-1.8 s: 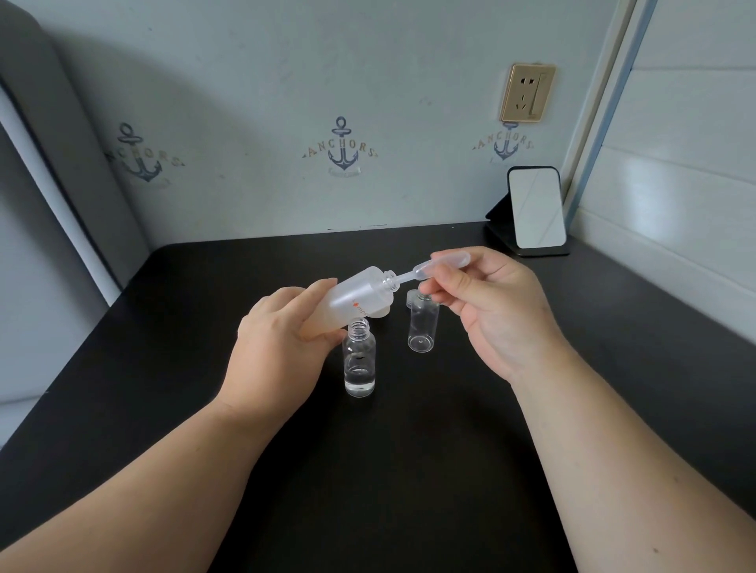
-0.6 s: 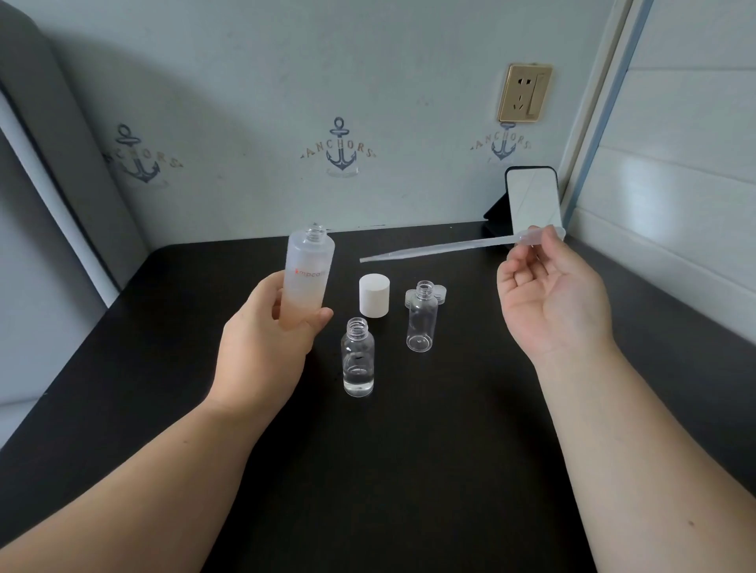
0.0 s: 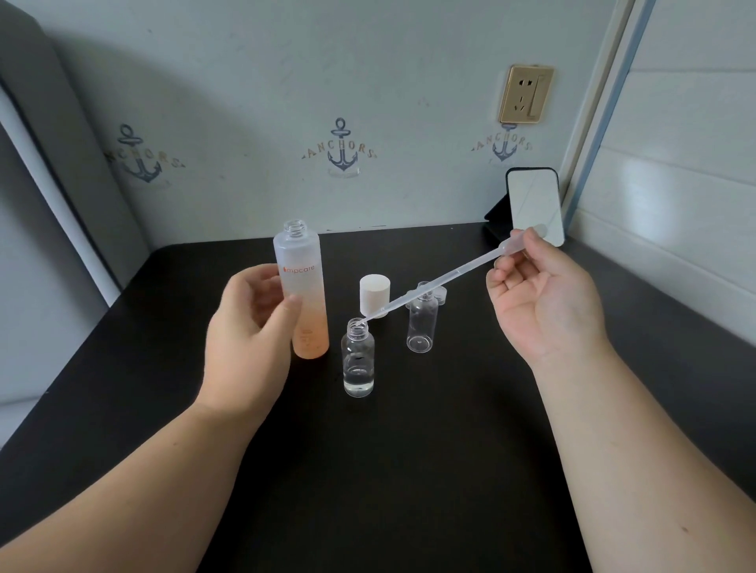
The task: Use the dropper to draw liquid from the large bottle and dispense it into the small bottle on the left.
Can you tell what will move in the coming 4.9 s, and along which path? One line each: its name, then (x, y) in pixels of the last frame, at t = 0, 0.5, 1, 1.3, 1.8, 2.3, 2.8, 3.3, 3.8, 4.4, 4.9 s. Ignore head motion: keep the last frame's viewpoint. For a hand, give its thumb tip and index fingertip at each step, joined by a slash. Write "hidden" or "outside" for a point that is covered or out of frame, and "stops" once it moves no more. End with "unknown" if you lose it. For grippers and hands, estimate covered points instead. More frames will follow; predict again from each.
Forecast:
large frosted orange bottle: (302, 292) (302, 292) (302, 292) (302, 292) (302, 292) (302, 292) (302, 292) (304, 290) (322, 286) (336, 300) (343, 305)
clear plastic dropper: (458, 272) (459, 270) (462, 272) (463, 273) (462, 275) (460, 270) (463, 266) (442, 253) (450, 236) (450, 256) (402, 280)
left hand: (294, 294)/(282, 268) (373, 357)/(360, 323) (376, 370)/(373, 334) (373, 368)/(372, 334) (373, 369)/(374, 331) (377, 375)/(367, 336) (281, 293)/(280, 276) (324, 306)/(294, 267) (329, 316)/(322, 273) (327, 330)/(322, 276) (331, 333)/(331, 277)
right hand: (516, 236)/(509, 238) (516, 233)/(511, 236) (518, 227)/(520, 235) (515, 231)/(513, 233) (514, 233)/(517, 229) (519, 230)/(512, 225) (527, 234)/(516, 232) (516, 233)/(507, 233) (526, 229)/(517, 229) (508, 237)/(512, 237) (449, 261)/(448, 255)

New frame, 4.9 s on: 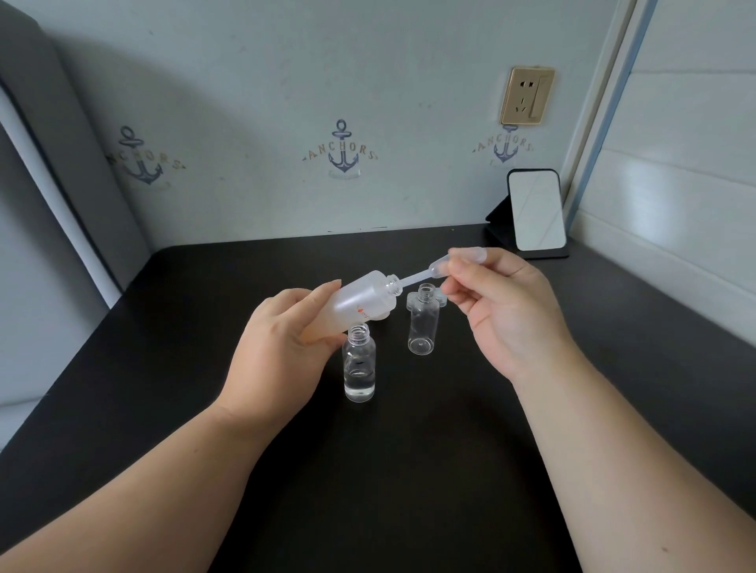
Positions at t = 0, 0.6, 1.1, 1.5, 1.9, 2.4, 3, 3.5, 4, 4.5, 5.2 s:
large frosted orange bottle: (344, 307) (338, 304) (330, 299) (320, 287) (306, 293) stops
clear plastic dropper: (404, 282) (424, 267) (457, 251) (470, 245) (459, 267) (457, 275) (457, 276) (462, 277) (462, 278) (466, 271) (454, 261)
left hand: (332, 336)/(332, 279) (328, 333)/(324, 279) (326, 326)/(312, 272) (322, 315)/(312, 275) (331, 310)/(292, 273) (297, 311)/(279, 266) (378, 376)/(368, 334) (371, 371)/(373, 342) (373, 370)/(373, 337) (377, 372)/(374, 342) (318, 305)/(278, 265)
right hand: (451, 264)/(450, 258) (482, 248)/(475, 246) (530, 235)/(517, 237) (540, 233)/(531, 234) (529, 237)/(521, 239) (517, 237)/(511, 240) (516, 236)/(514, 240) (518, 234)/(521, 243) (517, 237)/(521, 237) (524, 234)/(520, 233) (525, 240)/(518, 241)

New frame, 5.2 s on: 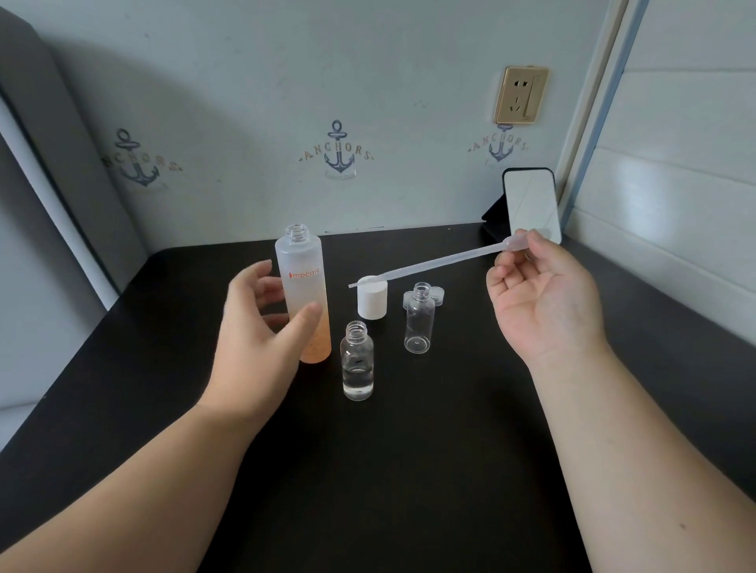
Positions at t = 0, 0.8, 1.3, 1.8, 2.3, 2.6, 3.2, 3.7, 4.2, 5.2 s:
large frosted orange bottle: (305, 294) (323, 290) (334, 304) (342, 309) (337, 309) (335, 308) (321, 291) (296, 291) stops
clear plastic dropper: (449, 260) (456, 240) (440, 262) (399, 289) (406, 281) (434, 268) (471, 245) (455, 270) stops
left hand: (315, 305)/(274, 265) (327, 318)/(317, 279) (328, 329)/(320, 281) (331, 334)/(327, 285) (329, 333)/(322, 284) (330, 332)/(321, 284) (322, 316)/(314, 281) (326, 307)/(290, 283) (275, 308)/(263, 278) (373, 374)/(361, 329)
right hand: (518, 238)/(512, 239) (524, 230)/(517, 232) (495, 242)/(498, 242) (439, 269)/(435, 262) (461, 255)/(454, 251) (493, 241)/(485, 238) (540, 229)/(531, 228) (520, 235)/(513, 236) (512, 233)/(507, 240) (513, 232)/(515, 238)

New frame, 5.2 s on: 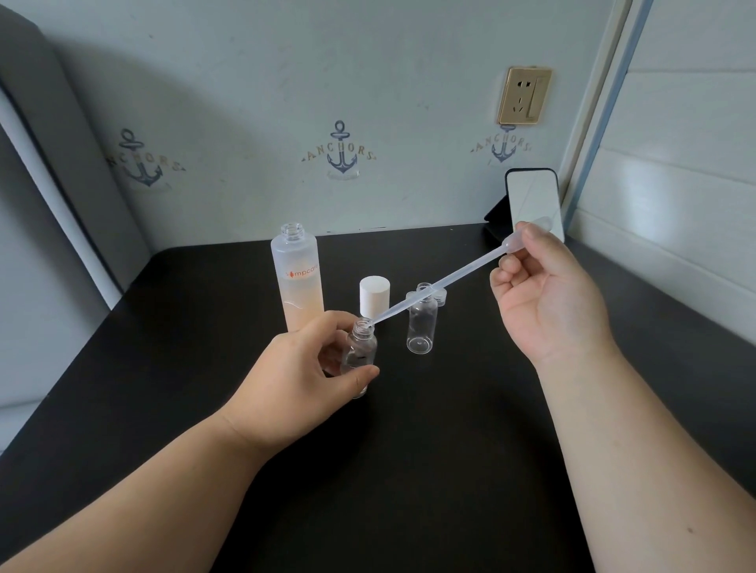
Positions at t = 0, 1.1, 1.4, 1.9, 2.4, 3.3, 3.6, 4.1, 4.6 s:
large frosted orange bottle: (300, 288) (300, 288) (300, 288) (300, 288) (302, 292) (333, 301) (340, 307) stops
clear plastic dropper: (461, 273) (462, 275) (460, 276) (459, 262) (446, 247) (460, 254) (439, 267) (404, 288) (409, 279)
left hand: (375, 374)/(363, 330) (375, 375)/(364, 330) (377, 377)/(364, 335) (306, 309)/(303, 295) (324, 308)/(301, 282) (328, 329)/(329, 285) (332, 332)/(329, 287) stops
right hand: (516, 233)/(518, 239) (515, 236)/(519, 231) (513, 238)/(513, 229) (529, 234)/(522, 232) (522, 231)/(516, 233) (520, 237)/(527, 237) (491, 245)/(500, 241) (431, 274)/(430, 271) (459, 256)/(453, 255)

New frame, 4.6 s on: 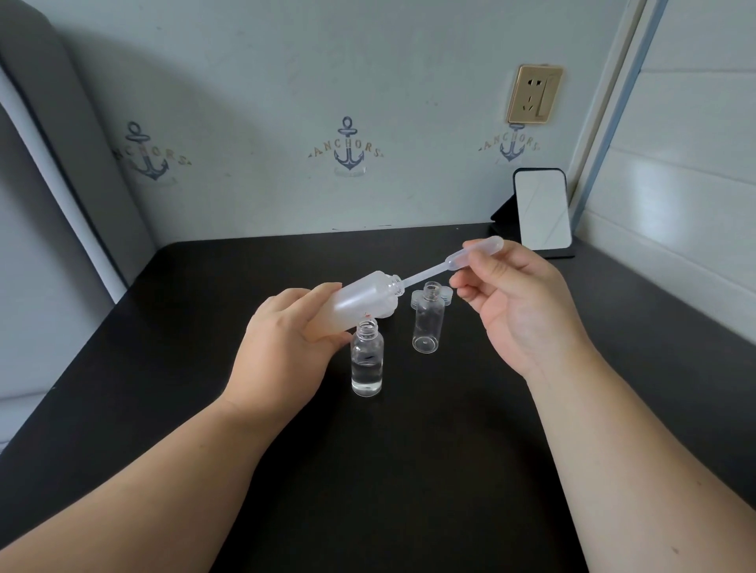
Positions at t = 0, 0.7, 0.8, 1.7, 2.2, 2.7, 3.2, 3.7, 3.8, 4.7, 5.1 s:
large frosted orange bottle: (347, 305) (334, 292) (327, 286) (308, 286) (308, 286) (308, 286) (308, 286) (308, 286) (308, 286) (306, 287) (327, 285)
clear plastic dropper: (417, 278) (476, 244) (475, 240) (467, 273) (468, 271) (470, 271) (468, 273) (468, 273) (468, 272) (452, 251) (461, 235)
left hand: (343, 332)/(337, 284) (332, 318)/(322, 274) (330, 313)/(320, 276) (289, 312)/(295, 281) (384, 379)/(375, 344) (381, 377)/(376, 357) (382, 378)/(377, 355) (381, 378)/(372, 351) (382, 379)/(373, 353) (331, 305)/(301, 271) (337, 316)/(326, 277)
right hand: (468, 256)/(462, 254) (542, 228)/(533, 232) (547, 229)/(539, 232) (524, 235)/(523, 241) (526, 230)/(527, 240) (527, 232)/(531, 236) (523, 236)/(530, 232) (522, 239)/(523, 230) (522, 237)/(521, 229) (530, 234)/(523, 236) (537, 229)/(531, 230)

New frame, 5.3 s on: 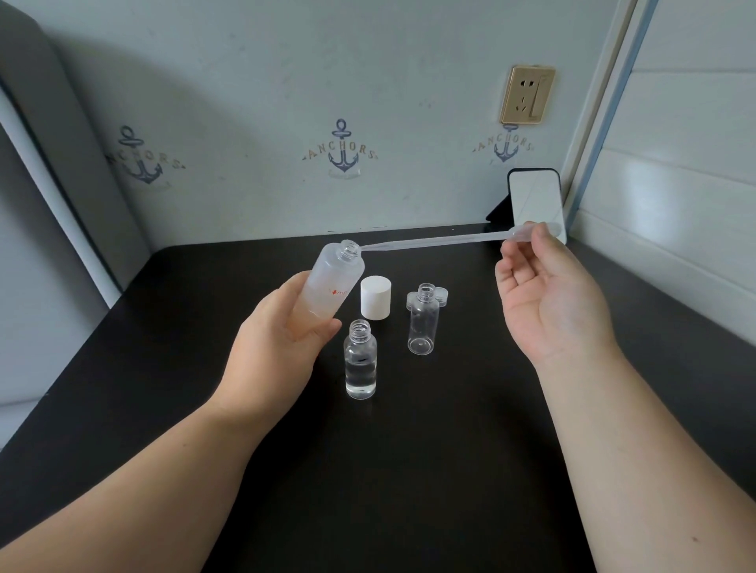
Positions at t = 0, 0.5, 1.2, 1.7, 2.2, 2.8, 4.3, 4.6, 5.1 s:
large frosted orange bottle: (325, 291) (336, 300) (344, 308) (337, 304) (308, 282) (306, 292) stops
clear plastic dropper: (461, 239) (452, 256) (403, 286) (435, 263) (466, 245) (460, 273) stops
left hand: (329, 319)/(319, 273) (328, 329)/(327, 280) (332, 337)/(332, 285) (329, 330)/(320, 281) (320, 309)/(307, 282) (331, 313)/(297, 279) (369, 375)/(371, 338) stops
right hand: (531, 229)/(525, 232) (508, 241)/(510, 240) (440, 273)/(437, 264) (495, 243)/(488, 241) (538, 233)/(531, 234) (518, 241)/(515, 242) (514, 235)/(521, 237) stops

